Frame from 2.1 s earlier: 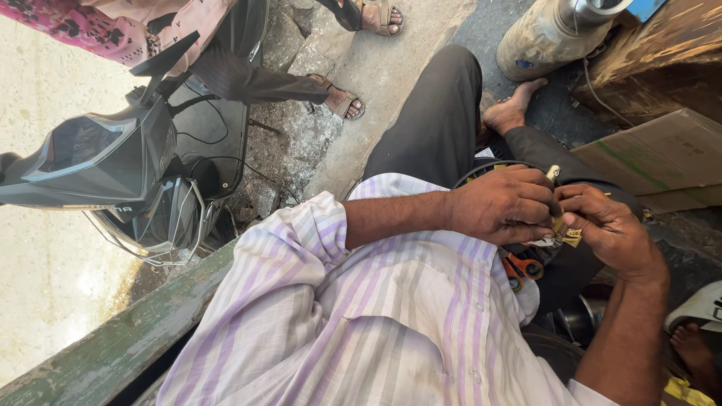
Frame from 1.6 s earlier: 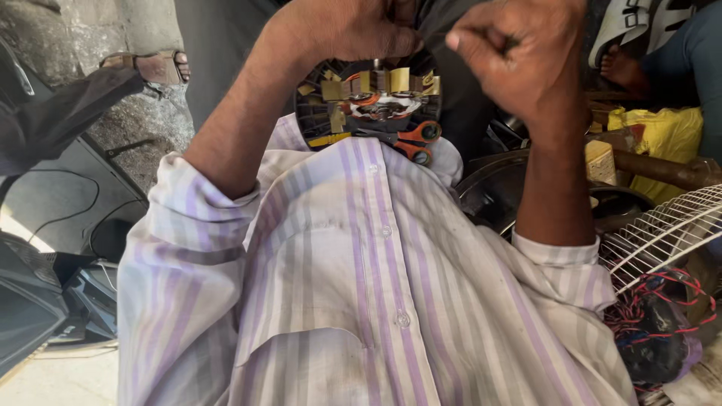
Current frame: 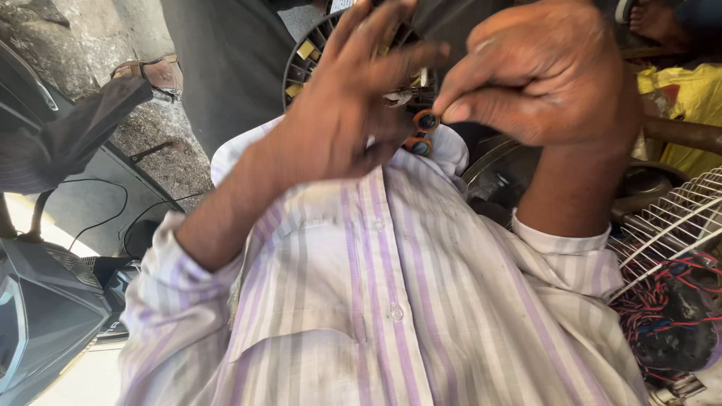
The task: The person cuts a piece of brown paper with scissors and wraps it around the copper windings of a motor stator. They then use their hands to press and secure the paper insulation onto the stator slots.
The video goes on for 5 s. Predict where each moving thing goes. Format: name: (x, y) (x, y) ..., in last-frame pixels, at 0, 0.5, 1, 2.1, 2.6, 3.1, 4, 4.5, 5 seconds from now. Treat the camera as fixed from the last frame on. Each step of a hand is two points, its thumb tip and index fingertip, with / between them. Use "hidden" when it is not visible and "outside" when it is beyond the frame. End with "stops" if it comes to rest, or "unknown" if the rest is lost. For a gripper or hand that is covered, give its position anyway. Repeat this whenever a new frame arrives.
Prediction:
motor stator with metal shaft and paper inserts: (404, 90) (404, 90) (354, 97) (361, 97) stops
thin copper wire: (426, 115) (406, 44) hidden (403, 71) (416, 55) (413, 48) (409, 37) hidden hidden
left hand: (404, 143)/(413, 123) (383, 112)/(370, 103) (403, 36)/(382, 24) (379, 31)/(359, 35) (389, 139)/(374, 129) (346, 129)/(327, 124) (386, 54)/(366, 48) (368, 44)/(365, 40) (409, 33)/(371, 34)
right hand: (470, 110)/(474, 98) (423, 17)/(432, 13) (433, 28)/(455, 17) (424, 98)/(436, 87) unknown

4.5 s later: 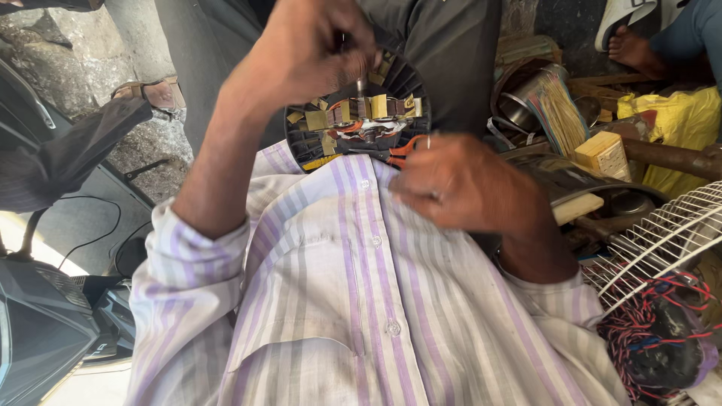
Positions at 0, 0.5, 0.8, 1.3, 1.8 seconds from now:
left hand: (375, 56)/(372, 52) (415, 47)/(378, 47) (355, 132)/(360, 131) (405, 77)/(395, 63) (413, 64)/(395, 54)
right hand: (403, 196)/(404, 185) (418, 21)/(433, 14) (406, 169)/(413, 161) (413, 147)/(419, 141) unknown

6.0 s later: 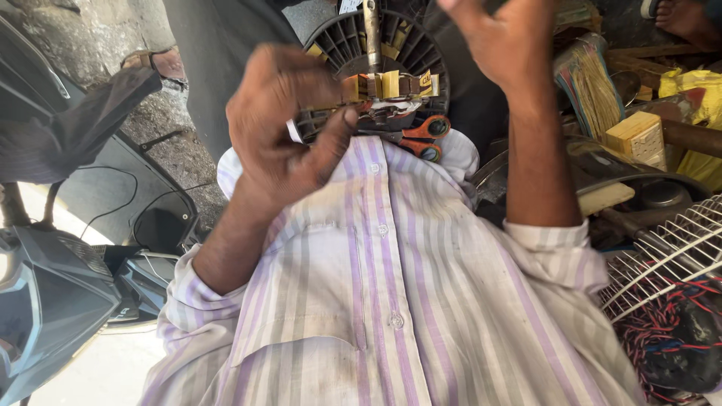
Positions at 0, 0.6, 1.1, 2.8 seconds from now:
motor stator with metal shaft and paper inserts: (379, 88) (388, 107) (388, 107) (381, 93)
left hand: (364, 114)/(346, 84) (384, 136)/(374, 76) (383, 128)/(382, 70) (413, 54)/(414, 56)
right hand: (436, 6)/(452, 4) (396, 147)/(408, 106) (395, 139)/(403, 101) (472, 77)/(492, 74)

